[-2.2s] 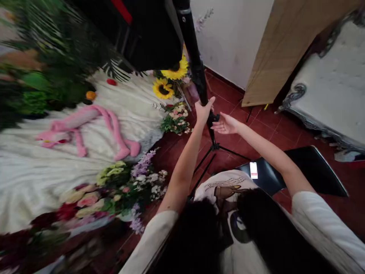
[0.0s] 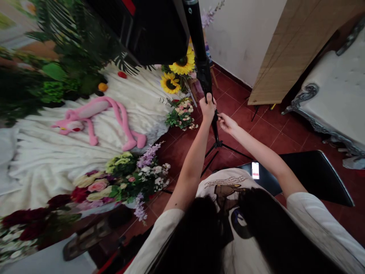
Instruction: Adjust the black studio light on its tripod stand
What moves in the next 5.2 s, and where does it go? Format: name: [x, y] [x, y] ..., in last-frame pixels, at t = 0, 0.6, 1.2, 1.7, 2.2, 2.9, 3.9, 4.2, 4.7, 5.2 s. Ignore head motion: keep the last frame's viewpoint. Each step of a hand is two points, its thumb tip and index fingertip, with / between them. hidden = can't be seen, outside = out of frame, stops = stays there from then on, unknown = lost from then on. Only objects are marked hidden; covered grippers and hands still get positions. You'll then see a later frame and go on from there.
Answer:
black studio light with red stripe on tripod stand: [204, 73] [204, 72] [204, 72] [203, 71] [202, 72] [208, 86] stops
right hand: [216, 114]/[219, 115] [215, 118]/[224, 117] [220, 117]/[223, 114] [211, 77]/[211, 70] [189, 76]/[193, 68] [199, 96]/[204, 88] [220, 113]/[224, 113] [221, 113]/[222, 114] [219, 116]/[224, 118] [219, 109]/[222, 120]

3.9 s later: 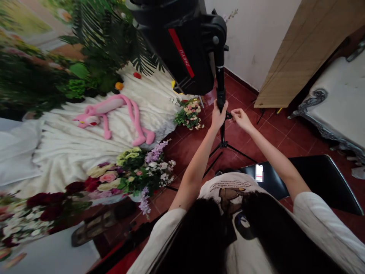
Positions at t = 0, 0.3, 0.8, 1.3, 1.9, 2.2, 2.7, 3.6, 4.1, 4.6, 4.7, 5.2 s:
black studio light with red stripe on tripod stand: [221, 88] [220, 88] [220, 84] [220, 86] [220, 86] [220, 88] [219, 117] stops
black lamp with round reflector and cord on tripod stand: [134, 237] [134, 237] [134, 237] [134, 237] [134, 237] [134, 237] [134, 237] outside outside [4, 255] [1, 244] outside
left hand: [229, 103]/[224, 102] [229, 102]/[225, 101] [229, 102]/[225, 101] [229, 100]/[225, 101] [227, 99]/[224, 100] [225, 103]/[221, 101] [178, 203]/[182, 203] [93, 269]/[119, 240] [91, 269]/[117, 239] [84, 239]/[109, 219] [80, 230]/[107, 214] [90, 254]/[117, 226]
right hand: [229, 113]/[232, 113] [230, 113]/[230, 114] [228, 116]/[232, 118] [228, 109]/[230, 119] [230, 108]/[228, 118] [229, 108]/[230, 115] [208, 118]/[213, 126] unknown

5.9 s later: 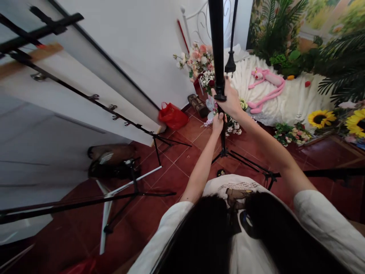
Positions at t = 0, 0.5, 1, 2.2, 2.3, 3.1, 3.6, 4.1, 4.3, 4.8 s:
black studio light with red stripe on tripod stand: [342, 174] [342, 174] [342, 174] [342, 174] [342, 174] [342, 174] outside outside outside outside
black lamp with round reflector and cord on tripod stand: [220, 88] [220, 97] [219, 96] [220, 100] [220, 99] [233, 120] stops
left hand: [222, 111]/[225, 118] [228, 124]/[224, 121] [225, 119]/[222, 118] [225, 119]/[223, 118] [225, 119]/[223, 117] [328, 163]/[329, 160] [353, 178]/[352, 172] [352, 178]/[351, 173] [348, 177]/[352, 172] [362, 176]/[356, 171]
right hand: [211, 90]/[216, 76] [213, 112]/[215, 101] unknown

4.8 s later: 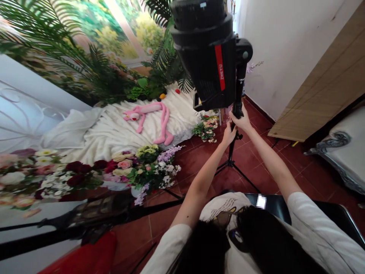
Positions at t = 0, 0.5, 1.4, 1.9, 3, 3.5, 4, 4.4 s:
black studio light with red stripe on tripod stand: [238, 99] [241, 86] [240, 91] [240, 90] [241, 92] [241, 91] [220, 152] [220, 152]
black lamp with round reflector and cord on tripod stand: [103, 225] [103, 225] [103, 225] [103, 225] [103, 225] [103, 225] [103, 225] outside
left hand: [238, 124]/[236, 123] [238, 121]/[239, 125] [238, 120]/[238, 126] [238, 120]/[238, 126] [238, 121]/[239, 126] [232, 138]/[233, 138] [161, 199]/[157, 202] [127, 214]/[121, 214]

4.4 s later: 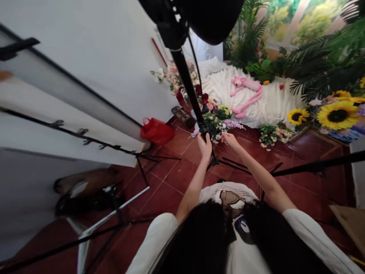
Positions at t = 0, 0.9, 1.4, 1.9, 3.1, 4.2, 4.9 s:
right hand: [221, 131]/[221, 139] [205, 125]/[210, 127] [211, 131]/[210, 129] [214, 128]/[214, 128] [188, 113]/[193, 112] [211, 129]/[209, 127] [205, 125]/[212, 131]

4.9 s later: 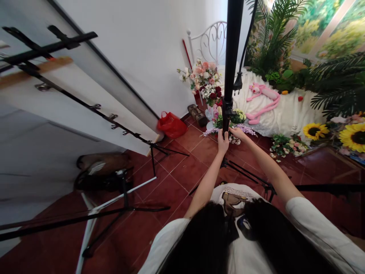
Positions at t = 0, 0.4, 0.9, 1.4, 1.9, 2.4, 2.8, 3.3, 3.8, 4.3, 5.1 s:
black lamp with round reflector and cord on tripod stand: [228, 99] [228, 99] [228, 101] [227, 102] [227, 102] [245, 121] stops
left hand: [226, 132]/[228, 131] [226, 132]/[227, 131] [226, 132]/[227, 131] [227, 132]/[227, 131] [228, 132]/[226, 130] [252, 166]/[249, 161] [330, 177]/[330, 179] outside/[357, 191] [359, 184]/[350, 192] stops
right hand: [225, 127]/[231, 134] [228, 127]/[228, 132] [232, 129]/[225, 135] [232, 126]/[231, 134] [235, 131]/[234, 137] [273, 160]/[270, 160] [319, 197]/[312, 192] [347, 200]/[356, 205] [343, 200]/[355, 208] [341, 196]/[346, 199] outside

